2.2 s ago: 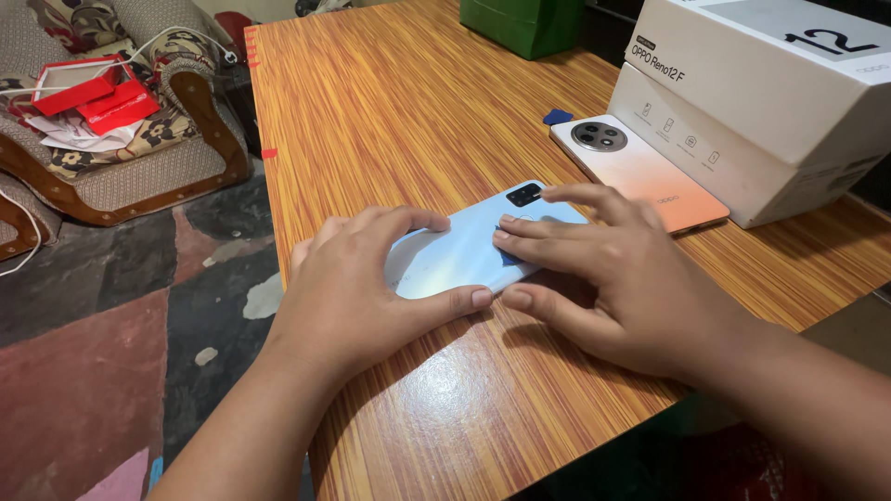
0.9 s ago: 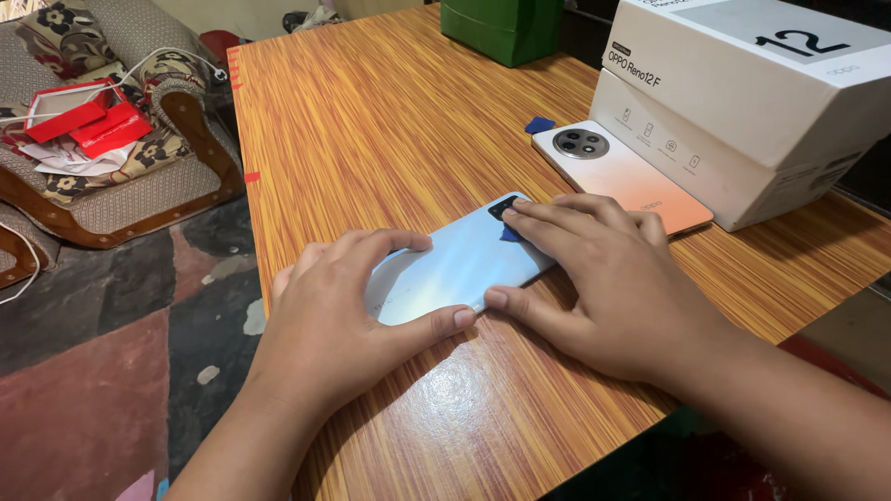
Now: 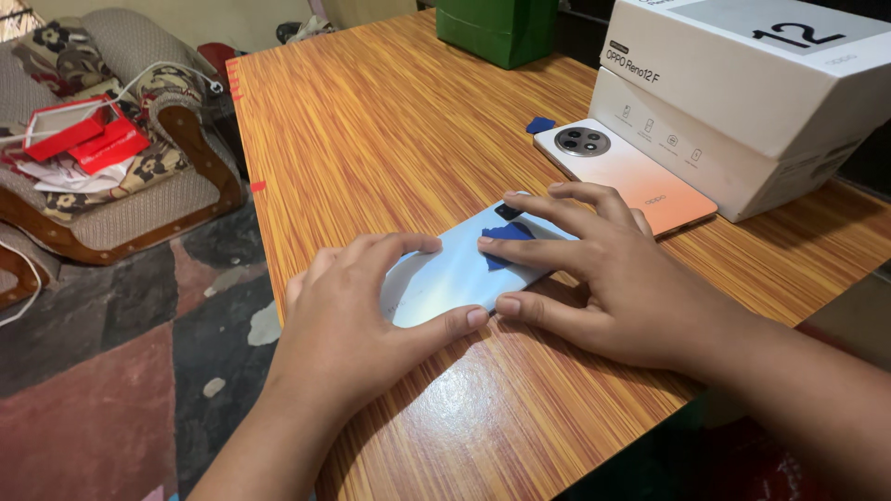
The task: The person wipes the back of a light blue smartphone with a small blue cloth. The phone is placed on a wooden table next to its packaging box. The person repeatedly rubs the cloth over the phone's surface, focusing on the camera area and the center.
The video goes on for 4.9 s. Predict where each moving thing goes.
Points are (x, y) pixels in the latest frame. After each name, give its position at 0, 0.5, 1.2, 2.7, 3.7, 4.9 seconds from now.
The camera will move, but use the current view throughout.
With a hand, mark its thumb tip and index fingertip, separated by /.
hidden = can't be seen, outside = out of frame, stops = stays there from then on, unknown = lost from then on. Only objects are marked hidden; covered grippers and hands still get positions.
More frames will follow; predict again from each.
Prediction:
small blue cloth: (505, 245) (515, 242) (514, 233) (405, 271) (412, 281) (408, 272)
left hand: (483, 327)/(427, 256) (548, 283)/(495, 207) (545, 280)/(507, 222) (414, 320)/(378, 281) (439, 353)/(397, 285) (451, 334)/(400, 265)
right hand: (505, 315)/(490, 249) (551, 209)/(530, 191) (564, 200)/(531, 194) (571, 188)/(535, 232) (559, 198)/(533, 236) (540, 205)/(529, 228)

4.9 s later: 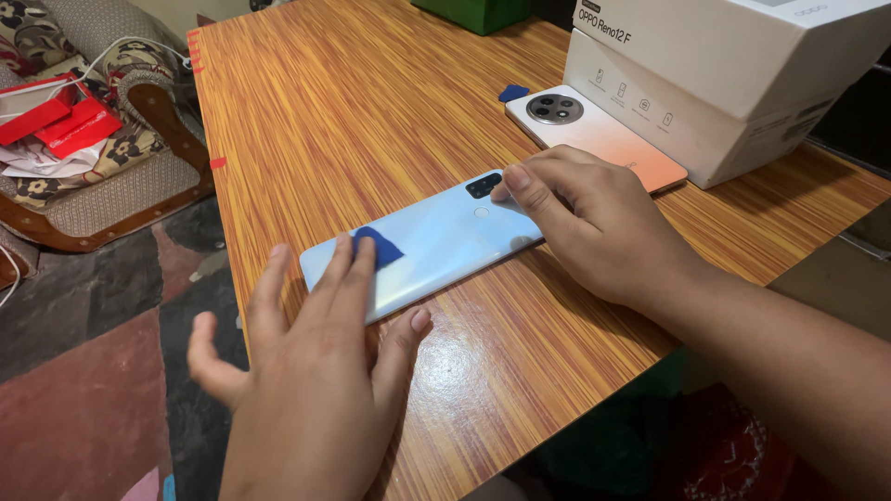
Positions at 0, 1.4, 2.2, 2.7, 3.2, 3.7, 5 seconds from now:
small blue cloth: (374, 249) (425, 273) (427, 274) (413, 262) (384, 243) (386, 243) (387, 235)
left hand: (422, 312)/(366, 243) (474, 362)/(403, 267) (453, 337)/(411, 271) (445, 330)/(391, 268) (442, 317)/(372, 240) (449, 317)/(375, 239) (439, 313)/(375, 236)
right hand: (511, 174)/(503, 201) (506, 183)/(503, 198) (502, 195)/(507, 197) (498, 198)/(504, 202) (497, 206)/(503, 200) stops

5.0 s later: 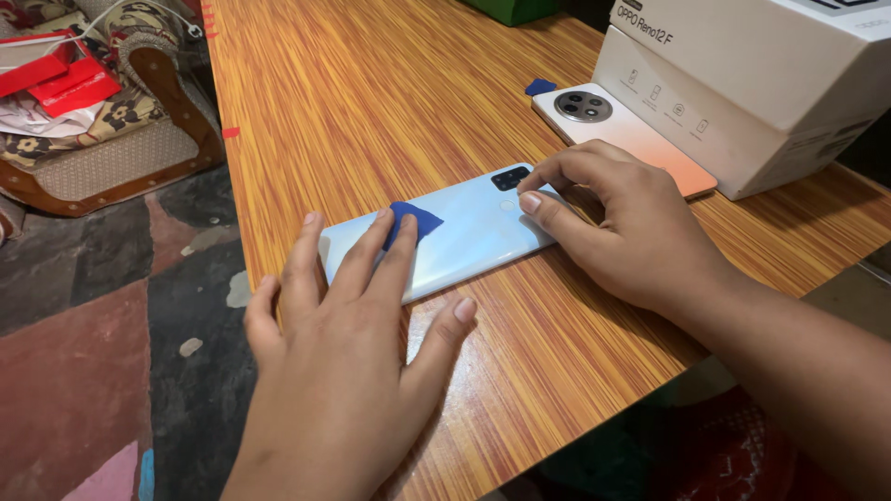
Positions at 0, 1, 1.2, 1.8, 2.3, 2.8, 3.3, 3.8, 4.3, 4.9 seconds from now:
small blue cloth: (412, 223) (415, 223) (408, 222) (399, 218) (412, 222) (407, 229) (394, 221) (399, 224) (410, 231) (395, 202)
light blue smartphone: (445, 234) (450, 237) (453, 236) (451, 234) (451, 234) (453, 234) (454, 235) (456, 232) (458, 247) (453, 237)
left hand: (461, 307)/(399, 223) (460, 309)/(418, 224) (458, 303)/(414, 218) (443, 300)/(390, 219) (447, 303)/(399, 223) (447, 306)/(389, 224) (449, 302)/(386, 208) (451, 301)/(392, 215) (441, 313)/(403, 219) (447, 308)/(400, 203)
right hand: (530, 202)/(534, 193) (527, 213)/(534, 195) (526, 211)/(534, 193) (527, 209)/(534, 193) (530, 210)/(537, 192) (535, 209)/(540, 193) (532, 210)/(540, 195) (532, 207)/(540, 188) (525, 244)/(550, 222) (531, 230)/(555, 199)

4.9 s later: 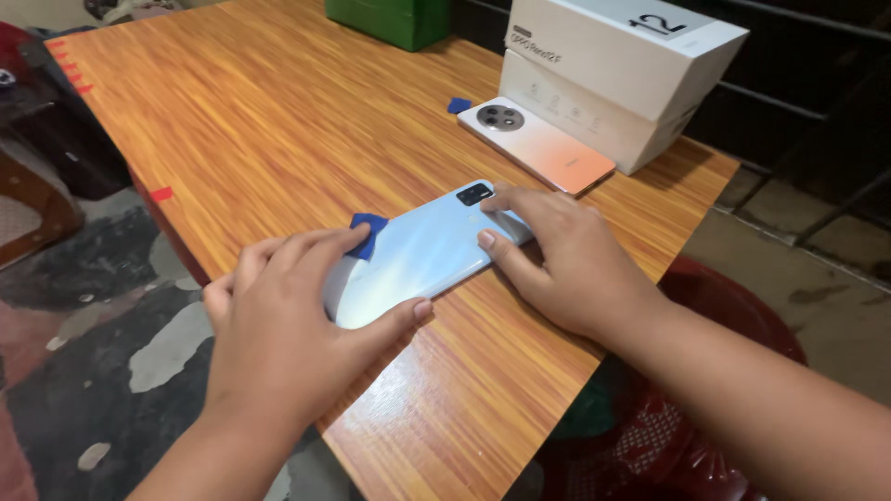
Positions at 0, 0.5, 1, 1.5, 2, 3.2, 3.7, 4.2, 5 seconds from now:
small blue cloth: (366, 235) (371, 245) (346, 249) (351, 263) (401, 258) (396, 261) (405, 260) (420, 248) (422, 244)
light blue smartphone: (422, 256) (425, 260) (424, 260) (423, 262) (425, 258) (435, 248) (434, 248) (427, 252) (452, 249)
left hand: (433, 317)/(365, 235) (433, 320)/(370, 243) (438, 313)/(335, 242) (438, 314)/(340, 247) (435, 318)/(391, 243) (454, 317)/(384, 251) (449, 322)/(397, 249) (444, 318)/(374, 243) (448, 309)/(366, 194)
right hand: (486, 239)/(496, 210) (487, 246)/(495, 213) (490, 245)/(497, 216) (490, 246)/(498, 213) (489, 245)/(499, 213) (486, 250)/(466, 224) (484, 242)/(473, 213) (447, 288)/(425, 248) (441, 329)/(431, 267)

